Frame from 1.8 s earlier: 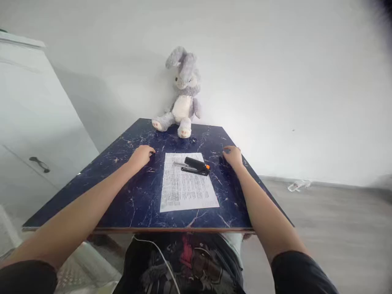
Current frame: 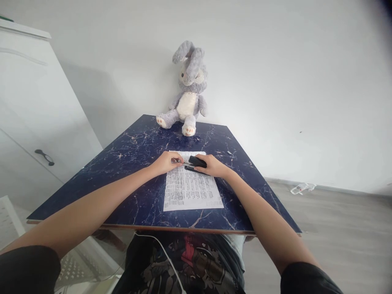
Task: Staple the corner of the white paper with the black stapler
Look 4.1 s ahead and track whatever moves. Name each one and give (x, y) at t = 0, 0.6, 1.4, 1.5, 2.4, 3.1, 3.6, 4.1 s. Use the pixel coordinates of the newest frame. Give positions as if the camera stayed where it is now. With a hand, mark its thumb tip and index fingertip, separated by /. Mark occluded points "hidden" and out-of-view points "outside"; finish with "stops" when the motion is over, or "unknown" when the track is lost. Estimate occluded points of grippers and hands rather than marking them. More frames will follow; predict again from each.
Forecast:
black stapler: (197, 164) (192, 166) (224, 158) (220, 160) (218, 164) (217, 166) (219, 172) (218, 173)
white printed paper: (191, 181) (191, 181) (199, 173) (198, 175) (185, 175) (182, 175) stops
left hand: (184, 163)/(184, 164) (184, 166)/(186, 159) (180, 166)/(180, 161) (180, 167)/(182, 160) (180, 167)/(185, 160) (183, 175)/(189, 168) (185, 179)/(192, 171) (184, 178)/(192, 171)
right hand: (194, 169)/(196, 165) (188, 172)/(188, 167) (221, 160)/(219, 157) (216, 162)/(214, 160) (212, 167)/(209, 164) (211, 171)/(208, 168) (215, 179)/(210, 174) (206, 157)/(203, 164)

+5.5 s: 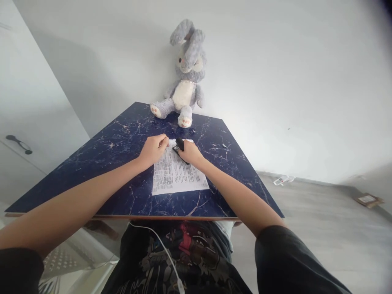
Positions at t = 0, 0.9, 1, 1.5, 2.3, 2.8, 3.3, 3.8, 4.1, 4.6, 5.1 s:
black stapler: (182, 150) (208, 158) (193, 157) (167, 160) (200, 161) (200, 157) (199, 157) (193, 152) (187, 153) (186, 146) (191, 155)
white printed paper: (178, 167) (201, 174) (186, 174) (155, 178) (193, 178) (191, 175) (188, 175) stops
left hand: (168, 139)/(167, 148) (168, 137)/(167, 147) (165, 137)/(164, 146) (161, 138)/(160, 148) (178, 162)/(181, 154) (175, 163)/(180, 153) (176, 164)/(178, 152) (177, 150)/(178, 144) (175, 145)/(178, 148) (172, 143)/(172, 148) (183, 153)/(179, 158)
right hand: (180, 150)/(182, 148) (198, 147)/(198, 141) (183, 146)/(181, 140) (157, 146)/(152, 136) (195, 161)/(195, 155) (208, 162)/(194, 152) (209, 163)/(196, 153) (196, 156)/(187, 151) (189, 154)/(177, 153) (194, 149)/(183, 144) (183, 162)/(179, 149)

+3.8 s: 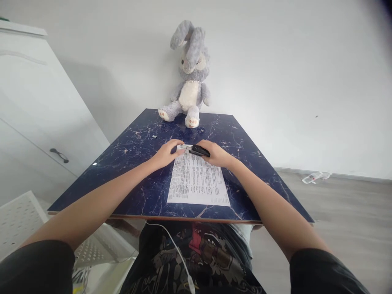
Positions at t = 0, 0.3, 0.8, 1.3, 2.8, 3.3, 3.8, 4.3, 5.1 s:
black stapler: (200, 151) (194, 153) (193, 146) (197, 154) (197, 154) (196, 155) (196, 155) (198, 155) (226, 148)
white printed paper: (197, 175) (197, 175) (197, 175) (197, 175) (197, 175) (197, 175) (197, 175) (197, 175) (189, 170)
left hand: (184, 150)/(185, 144) (182, 145)/(185, 148) (180, 144)/(179, 148) (189, 153)/(186, 158) (182, 150)/(183, 146) (185, 155)/(186, 154) (185, 156)/(187, 155) (181, 161)/(187, 150) (179, 165)/(182, 151)
right hand: (204, 156)/(194, 150) (196, 153)/(184, 153) (201, 148)/(190, 144) (189, 162)/(184, 149) (195, 159)/(197, 155) (195, 159)/(199, 157) (195, 160)/(199, 157) (196, 158)/(197, 156) (225, 150)/(226, 149)

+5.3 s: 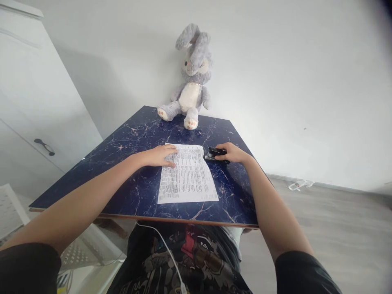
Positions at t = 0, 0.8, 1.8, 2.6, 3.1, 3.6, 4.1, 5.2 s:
black stapler: (217, 155) (214, 156) (201, 158) (201, 161) (234, 166) (192, 158) hidden (204, 157)
white printed paper: (186, 173) (181, 176) (182, 180) (186, 185) (223, 185) (179, 186) hidden (191, 177)
left hand: (175, 166)/(178, 152) (185, 174)/(193, 162) (190, 183)/(197, 170) (183, 154)/(176, 162) (181, 150)/(177, 160) (178, 147)/(170, 157) (182, 155)/(176, 163) (188, 168)/(188, 154)
right hand: (216, 157)/(215, 156) (214, 160)/(213, 158) (189, 158)/(197, 154) (196, 158)/(200, 155) (227, 148)/(226, 147) (179, 148)/(178, 142) unknown

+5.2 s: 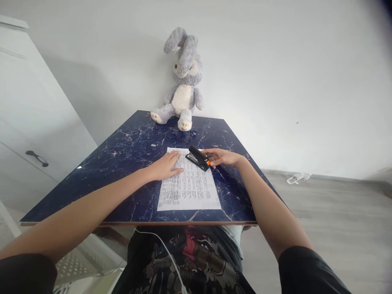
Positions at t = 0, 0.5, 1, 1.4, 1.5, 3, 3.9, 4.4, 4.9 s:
black stapler: (198, 158) (197, 158) (195, 154) (186, 152) (187, 152) (190, 158) stops
left hand: (183, 170)/(183, 155) (183, 171)/(183, 154) (178, 155)/(177, 147) (177, 150)/(177, 152) (176, 149)/(176, 151) (181, 158)/(179, 144) (168, 148)/(170, 149) (178, 157)/(181, 157) (180, 157)/(182, 158)
right hand: (210, 165)/(198, 154) (209, 164)/(198, 155) (197, 159)/(194, 155) (196, 155)/(186, 155) (197, 155)/(188, 153) (183, 162)/(179, 158) (217, 142)/(218, 144) (188, 164)/(186, 155) (188, 164)/(187, 158)

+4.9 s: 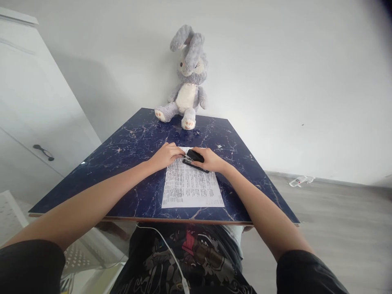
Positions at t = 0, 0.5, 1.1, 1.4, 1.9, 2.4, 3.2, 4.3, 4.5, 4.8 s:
black stapler: (195, 159) (195, 159) (193, 161) (192, 158) (224, 152) (219, 158) (214, 159) (203, 160) stops
white printed paper: (190, 177) (190, 177) (190, 177) (190, 177) (193, 178) (190, 178) (182, 174) (178, 174) stops
left hand: (183, 156)/(185, 157) (181, 156)/(183, 158) (183, 159)/(184, 157) (185, 156)/(184, 155) (184, 167)/(187, 157) (184, 166)/(186, 158) (186, 175)/(199, 170) (184, 179)/(196, 174) stops
right hand: (192, 163)/(191, 156) (192, 163)/(190, 156) (191, 163)/(187, 157) (190, 160)/(186, 152) (221, 154)/(217, 148) (218, 160)/(210, 153) (211, 164)/(202, 156) (196, 157)/(197, 161) stops

